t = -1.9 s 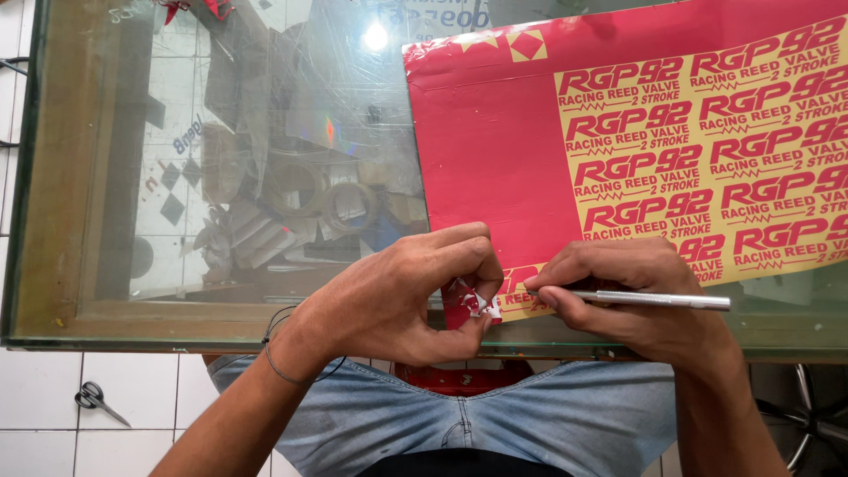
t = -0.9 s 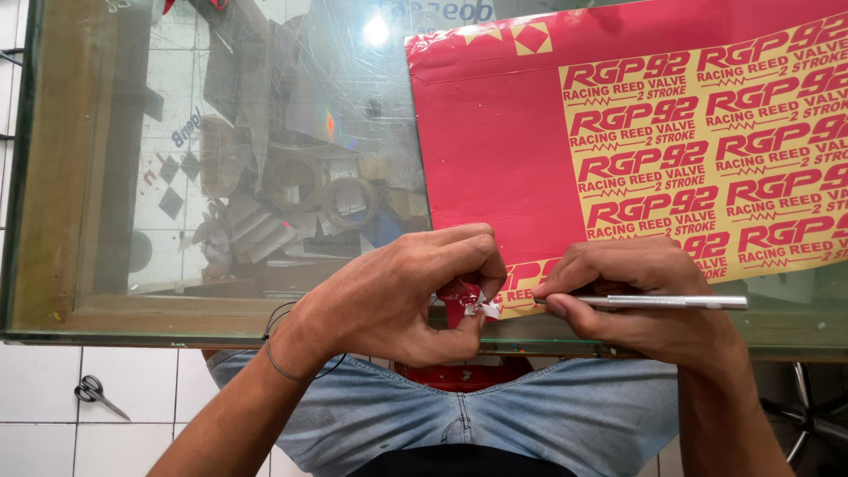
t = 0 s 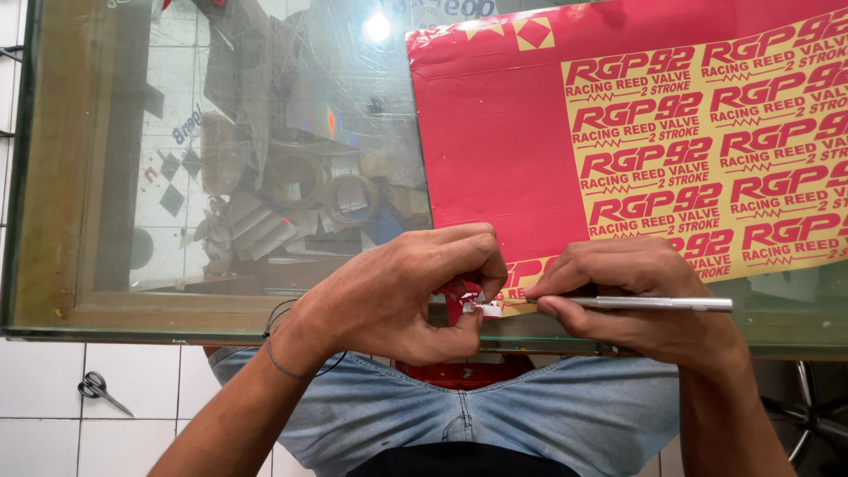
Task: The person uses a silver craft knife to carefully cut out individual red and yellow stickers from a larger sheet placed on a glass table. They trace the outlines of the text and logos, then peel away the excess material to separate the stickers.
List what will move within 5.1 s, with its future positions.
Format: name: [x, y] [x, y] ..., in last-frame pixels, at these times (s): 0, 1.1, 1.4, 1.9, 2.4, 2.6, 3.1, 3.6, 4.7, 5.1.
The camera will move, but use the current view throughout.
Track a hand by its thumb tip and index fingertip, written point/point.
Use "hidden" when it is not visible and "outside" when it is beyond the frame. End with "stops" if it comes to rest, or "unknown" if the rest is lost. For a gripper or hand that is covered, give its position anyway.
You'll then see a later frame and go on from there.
silver craft knife: [623, 303] [606, 300] [612, 302] [610, 304] [612, 304] [603, 304] [595, 304] [599, 305] [585, 306] [584, 305]
crumpled strip of red and white excess vinyl: [472, 302] [456, 309] [453, 310] [447, 308] [432, 312] [429, 313] [424, 314] [422, 316] [392, 318] [377, 309]
left hand: [458, 314]/[479, 299] [446, 321]/[461, 313] [444, 324]/[456, 309] [432, 316]/[446, 307] [409, 319]/[421, 316] [410, 322]/[419, 320] [406, 322]/[414, 324] [398, 324]/[408, 324] [362, 335]/[375, 328] [349, 301]/[359, 307]
right hand: [540, 304]/[537, 305] [534, 312]/[524, 301] [533, 310]/[530, 300] [541, 304]/[533, 297] [542, 307]/[533, 301] [538, 315]/[525, 304] [536, 317]/[520, 303] [536, 317]/[525, 304] [540, 327]/[518, 300] [539, 322]/[519, 298]

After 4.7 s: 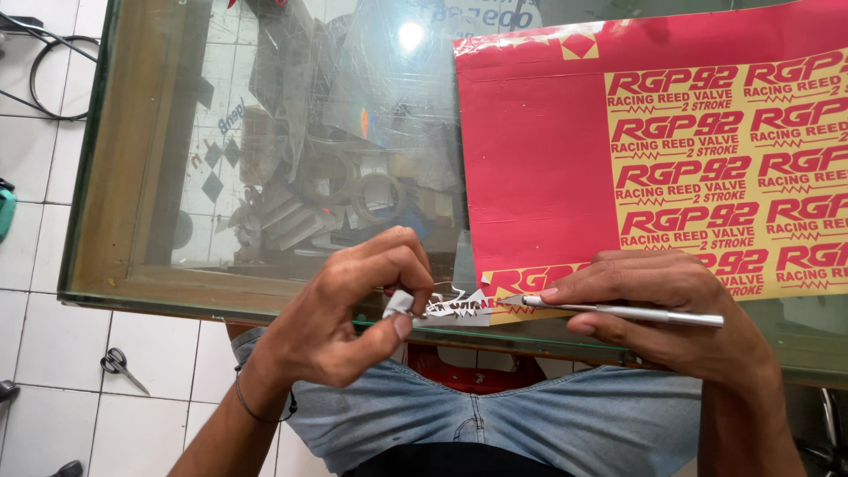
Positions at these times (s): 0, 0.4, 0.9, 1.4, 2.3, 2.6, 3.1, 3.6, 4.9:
crumpled strip of red and white excess vinyl: [431, 306] [420, 296] [410, 245] [441, 207] outside outside [345, 14] [368, 4] outside
left hand: [402, 320]/[413, 314] [397, 285]/[401, 293] [383, 199]/[388, 217] [460, 265]/[460, 193] outside outside [399, 47]/[386, 49] outside/[396, 23] outside

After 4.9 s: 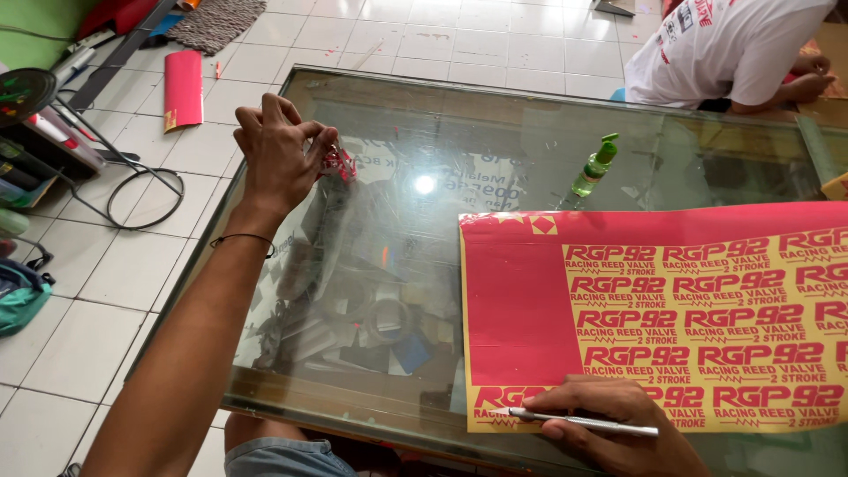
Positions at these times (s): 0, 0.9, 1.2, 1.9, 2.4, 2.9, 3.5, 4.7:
silver craft knife: [575, 421] [583, 419] [588, 414] [589, 413] [686, 382] [738, 378] [664, 384] [674, 402]
red and yellow sticker sheet: [659, 313] [659, 313] [659, 313] [659, 313] [659, 313] [677, 313] [688, 318] [676, 304]
crumpled strip of red and white excess vinyl: [331, 150] [338, 134] [328, 142] [322, 148] hidden hidden hidden hidden
left hand: [337, 130]/[330, 137] [336, 121]/[332, 118] [323, 128]/[315, 116] [317, 155]/[305, 146] [446, 191]/[440, 170] [600, 338]/[616, 303] [564, 375]/[576, 333] [583, 352]/[581, 343]
right hand: [545, 427]/[528, 409] [552, 426]/[532, 406] [558, 418]/[537, 397] [559, 416]/[540, 398] [663, 353]/[660, 321] [746, 356]/[732, 324] [618, 363]/[608, 363] [621, 380]/[617, 376]

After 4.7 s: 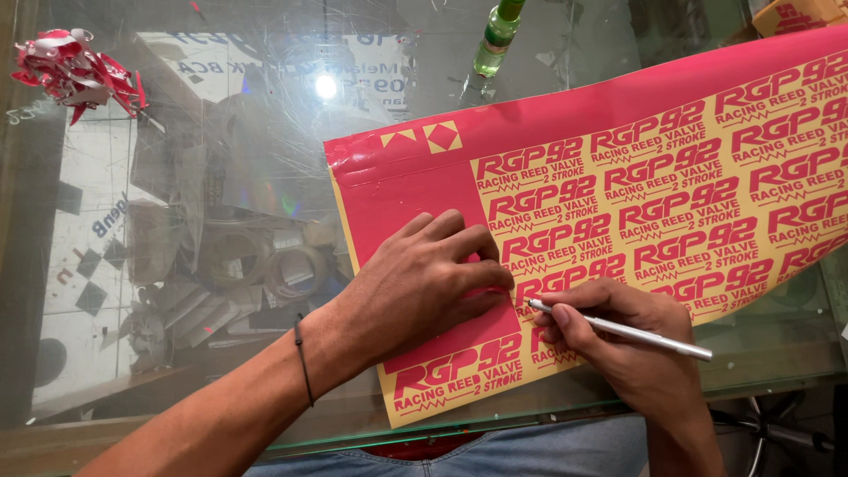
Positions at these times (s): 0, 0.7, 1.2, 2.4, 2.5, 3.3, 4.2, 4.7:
silver craft knife: [613, 327] [620, 337] [612, 339] [618, 352] [618, 352] [613, 340] [598, 344] [613, 346]
left hand: [509, 299]/[506, 286] [508, 317]/[504, 292] [498, 312]/[495, 305] [498, 312]/[487, 307] [493, 308]/[488, 303] [487, 317]/[480, 306] [487, 328]/[477, 313] [482, 327]/[461, 319]
right hand: [554, 313]/[550, 308] [557, 319]/[552, 316] [547, 325]/[542, 322] [550, 338]/[548, 341] [550, 338]/[548, 338] [551, 321]/[546, 319] [542, 336]/[529, 323] [551, 330]/[544, 325]

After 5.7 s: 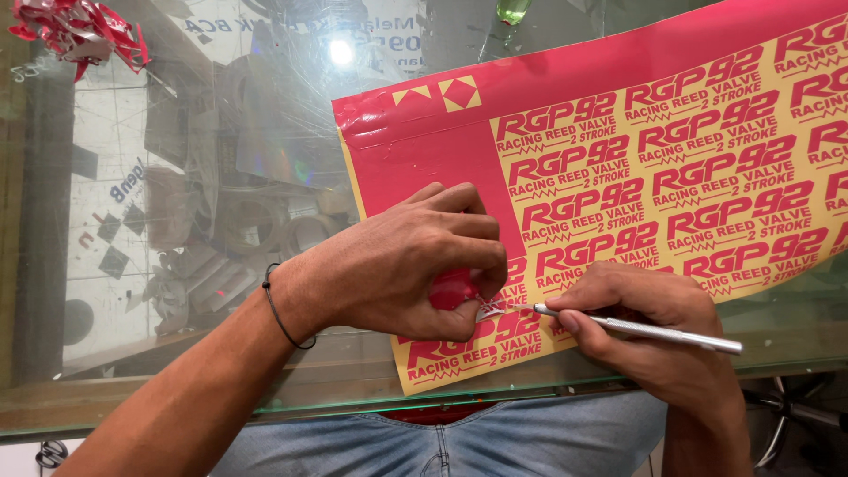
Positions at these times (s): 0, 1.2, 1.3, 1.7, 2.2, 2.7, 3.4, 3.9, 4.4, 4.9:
silver craft knife: [631, 327] [621, 329] [619, 329] [616, 329] [608, 323] stops
left hand: [473, 302]/[472, 300] [482, 301]/[458, 300] [484, 301]/[455, 298] [488, 307]/[457, 301] [488, 309]/[469, 302] [485, 305]/[466, 302] [487, 308]/[467, 302] [486, 307]/[467, 303] [488, 311]/[462, 302] [491, 313]/[459, 304]
right hand: [557, 317]/[552, 308] [554, 324]/[548, 313] [553, 326]/[546, 316] [552, 325]/[546, 321] [549, 322]/[533, 304] [549, 322]/[533, 304] [550, 323]/[534, 304] [548, 323]/[534, 302] [548, 319]/[533, 301] [551, 324]/[534, 309]

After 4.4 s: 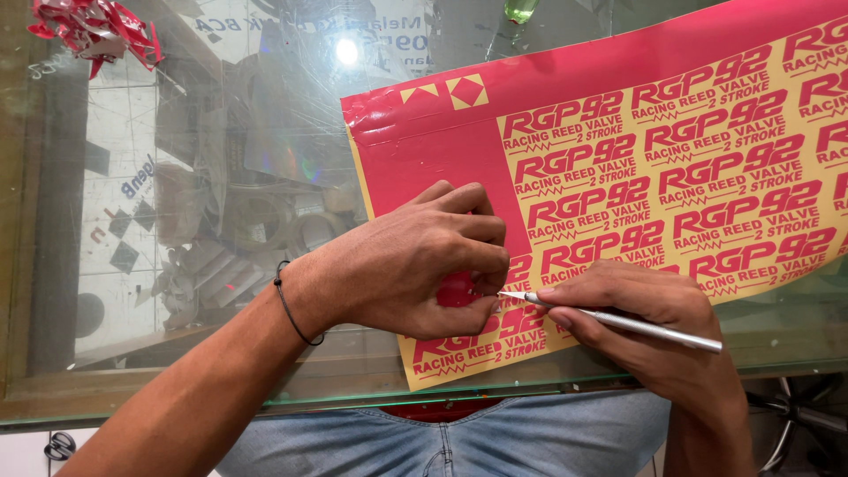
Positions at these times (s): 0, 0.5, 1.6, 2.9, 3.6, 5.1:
left hand: [495, 308]/[469, 299] [498, 310]/[466, 300] [488, 311]/[451, 305] [482, 299]/[467, 297] [466, 306]/[472, 302] [458, 314]/[459, 307]
right hand: [553, 316]/[538, 299] [557, 322]/[540, 306] [552, 318]/[539, 300] [555, 322]/[551, 315] [554, 320]/[555, 319] [550, 318]/[539, 302]

